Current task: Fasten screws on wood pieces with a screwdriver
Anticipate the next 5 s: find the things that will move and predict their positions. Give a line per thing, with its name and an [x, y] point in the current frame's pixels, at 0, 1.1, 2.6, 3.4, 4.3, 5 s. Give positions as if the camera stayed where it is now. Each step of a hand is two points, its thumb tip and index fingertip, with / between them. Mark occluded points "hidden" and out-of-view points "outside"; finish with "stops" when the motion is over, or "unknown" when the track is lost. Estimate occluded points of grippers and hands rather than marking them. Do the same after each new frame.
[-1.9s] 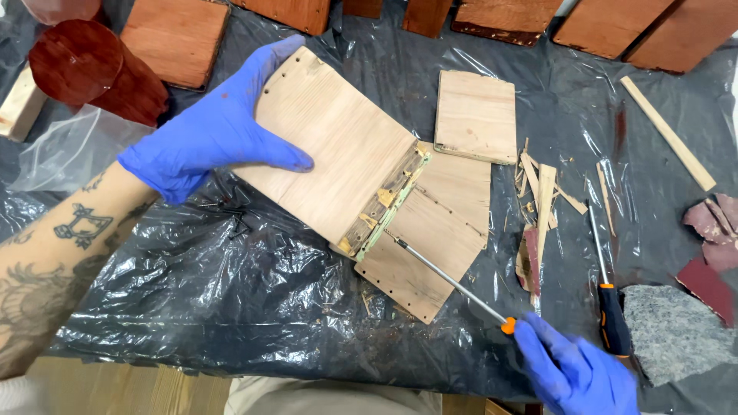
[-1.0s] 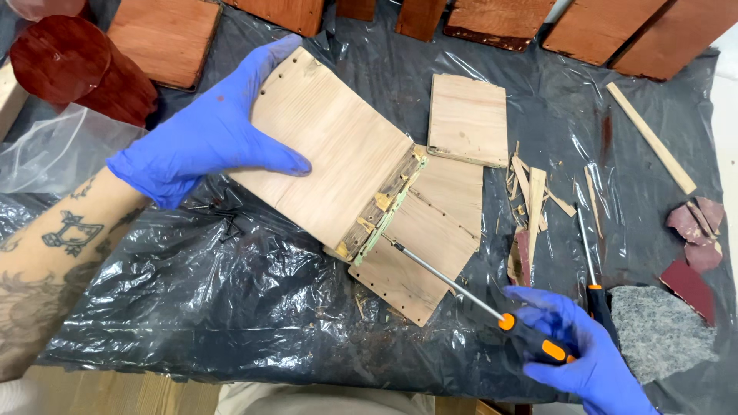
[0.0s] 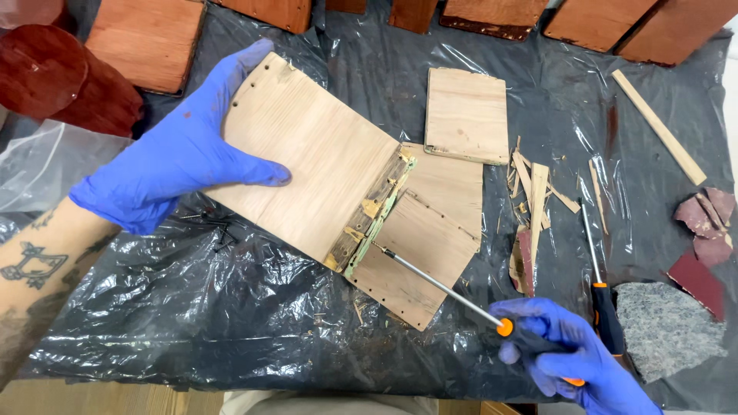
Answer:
orange and black Phillips screwdriver: [487, 316] [489, 302] [480, 300] [477, 296] [481, 300] [463, 302]
joined plywood panel assembly: [309, 159] [300, 157] [295, 153] [293, 155] [307, 157] [318, 140]
dark screw: [375, 244] [377, 231] [374, 225] [374, 222] [387, 222] [368, 234]
left hand: [288, 176]/[275, 46] [278, 173]/[267, 50] [268, 162]/[261, 51] [269, 164]/[256, 50] [285, 171]/[265, 44] [320, 238]/[328, 175]
right hand: [531, 368]/[499, 316] [544, 337]/[522, 308] [542, 328]/[509, 308] [514, 328]/[510, 298] [519, 350]/[502, 309] [496, 335]/[491, 310]

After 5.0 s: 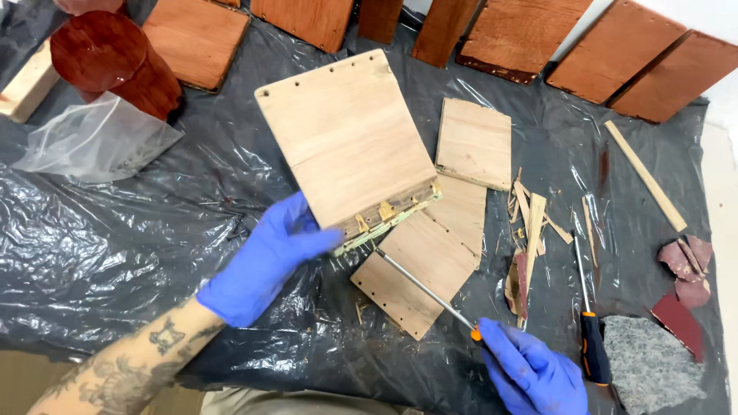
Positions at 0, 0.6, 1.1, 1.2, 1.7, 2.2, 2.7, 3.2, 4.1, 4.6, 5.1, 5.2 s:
orange and black Phillips screwdriver: [461, 319] [480, 313] [478, 327] [474, 330] [473, 332] [474, 340] [487, 340] [475, 340] [477, 335] [488, 344] [486, 335] [485, 336]
joined plywood panel assembly: [349, 148] [345, 153] [344, 154] [343, 155] [341, 162] [343, 164] [352, 167] [342, 168] [338, 166] [350, 167] [345, 161] [345, 162]
dark screw: [375, 246] [398, 224] [393, 238] [391, 242] [392, 249] [399, 248] [404, 256] [404, 248] [402, 244] [407, 256] [402, 248] [403, 250]
left hand: [341, 236]/[351, 182] [371, 193]/[388, 182] [369, 215]/[378, 182] [367, 218]/[373, 181] [366, 229]/[372, 184] [372, 234]/[375, 195] [377, 233]/[387, 205] [373, 230]/[386, 228] [368, 228]/[376, 203] [375, 234]/[378, 188] [372, 230]/[377, 194] [372, 230]/[376, 197]
right hand: [490, 356]/[488, 328] [503, 345]/[503, 326] [495, 377]/[503, 336] [492, 372]/[497, 337] [495, 387]/[484, 340] [497, 389]/[476, 347] [523, 371]/[510, 358] [515, 385]/[486, 354] [509, 389]/[495, 352] [516, 392]/[516, 357] [509, 370]/[514, 343] [504, 364]/[512, 347]

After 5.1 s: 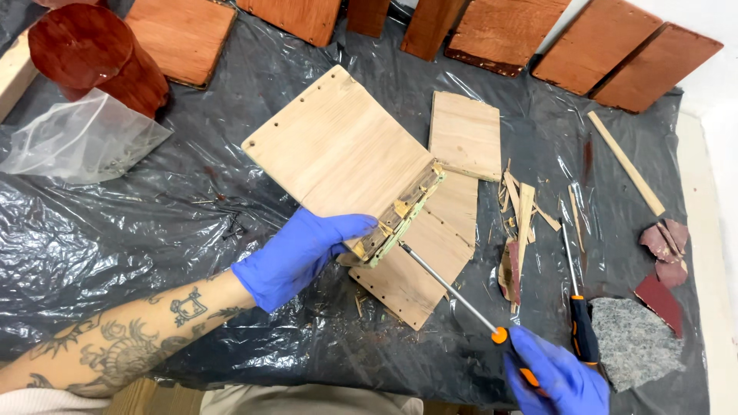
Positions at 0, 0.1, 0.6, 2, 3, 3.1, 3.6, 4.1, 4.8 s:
orange and black Phillips screwdriver: [484, 322] [483, 322] [477, 319] [468, 316] [478, 319] [472, 321] [485, 312] [470, 316] [478, 318]
left hand: [373, 224]/[375, 188] [372, 224]/[373, 192] [370, 224]/[374, 188] [365, 226]/[361, 183] [375, 236]/[369, 188] [378, 237]/[373, 193] [375, 233]/[375, 189] [374, 228]/[372, 185] [379, 229]/[379, 195]
right hand: [507, 354]/[512, 327] [502, 348]/[510, 332] [493, 367]/[501, 326] [491, 364]/[481, 326] [500, 346]/[508, 317] [496, 359]/[493, 322] [504, 332]/[513, 312] [503, 355]/[478, 324] [503, 361]/[489, 321]

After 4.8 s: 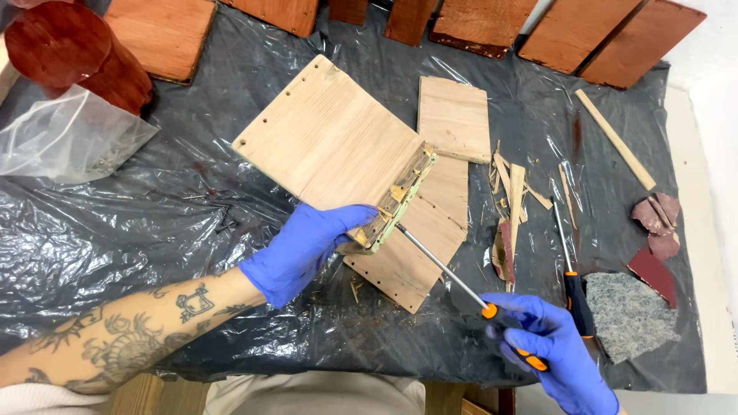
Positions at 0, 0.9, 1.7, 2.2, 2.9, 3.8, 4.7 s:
orange and black Phillips screwdriver: [475, 297] [556, 299] [514, 237] [491, 224] [510, 221] [512, 205] [468, 201]
joined plywood panel assembly: [334, 148] [310, 176] [267, 111] [301, 114] [286, 106] [347, 142] [329, 175]
plywood panel with drilled holes: [407, 250] [407, 250] [407, 250] [407, 250] [415, 259] [434, 322] [429, 312]
left hand: [372, 211]/[371, 179] [338, 232]/[339, 187] [260, 153]/[272, 124] [270, 133]/[302, 124] [278, 143]/[294, 112] [346, 192]/[355, 157] [346, 238]/[335, 196]
right hand: [501, 336]/[486, 299] [496, 341]/[507, 328] [478, 268]/[472, 259] [455, 256]/[460, 251] [460, 253]/[474, 248] [477, 272]/[473, 199] [452, 267]/[438, 199]

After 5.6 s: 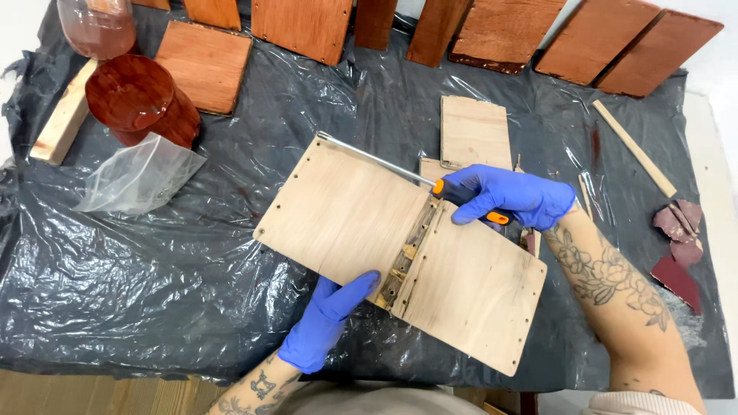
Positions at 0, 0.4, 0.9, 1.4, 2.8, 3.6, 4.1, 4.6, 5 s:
orange and black Phillips screwdriver: [420, 180] [416, 171] [425, 165] [424, 164] [428, 173] [465, 182] [457, 170] [463, 161] [457, 142]
joined plywood panel assembly: [346, 219] [341, 212] [355, 199] [351, 198] [353, 201] [348, 195] [350, 196] [364, 177] [361, 164]
plywood panel with drilled holes: [470, 286] [462, 274] [462, 272] [457, 269] [473, 279] [477, 304] [487, 305] [497, 288] [487, 243]
dark screw: hidden hidden hidden hidden [422, 285] [445, 303] [423, 251] [406, 215] [386, 188]
left hand: [376, 281]/[363, 238] [371, 272]/[356, 229] [305, 286]/[311, 263] [274, 249]/[274, 240] [382, 314]/[394, 303] [387, 281]/[376, 241] [388, 286]/[390, 233] [369, 271]/[378, 207] [364, 253]/[374, 168]
right hand: [453, 223]/[432, 206] [452, 214]/[432, 192] [463, 210]/[444, 185] [460, 207]/[441, 184] [464, 218]/[445, 192] [476, 234]/[442, 185] [475, 225]/[451, 187] [481, 209]/[450, 182] [469, 181]/[444, 167]

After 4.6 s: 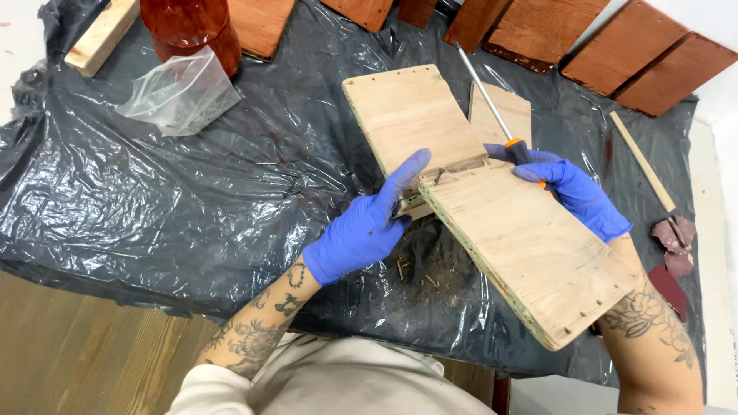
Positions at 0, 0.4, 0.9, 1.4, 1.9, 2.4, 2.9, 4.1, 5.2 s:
orange and black Phillips screwdriver: [504, 128] [499, 111] [493, 112] [491, 110] [487, 106] [491, 99] [487, 108] [500, 124] [488, 131]
joined plywood panel assembly: [413, 124] [411, 112] [414, 108] [398, 113] [402, 114] [405, 124] [414, 121] [421, 115] [417, 121]
plywood panel with drilled holes: [525, 248] [518, 208] [517, 205] [504, 205] [492, 198] [477, 199] [472, 195] [481, 212] [465, 202]
dark screw: [438, 176] [421, 150] [421, 147] [409, 149] [400, 145] hidden hidden [398, 137] hidden
left hand: [399, 222]/[423, 154] [398, 202]/[423, 118] [397, 200]/[424, 130] [397, 196]/[417, 132] [404, 187]/[408, 133] [399, 188]/[400, 138] [395, 190]/[392, 128] [397, 191]/[395, 121] [401, 189]/[393, 135]
right hand: [516, 175]/[484, 151] [506, 149]/[479, 137] [504, 146]/[476, 136] [498, 147]/[467, 132] [493, 142]/[461, 127] [489, 133]/[456, 116] [486, 134]/[452, 120] [502, 156]/[480, 149] [492, 154]/[471, 150]

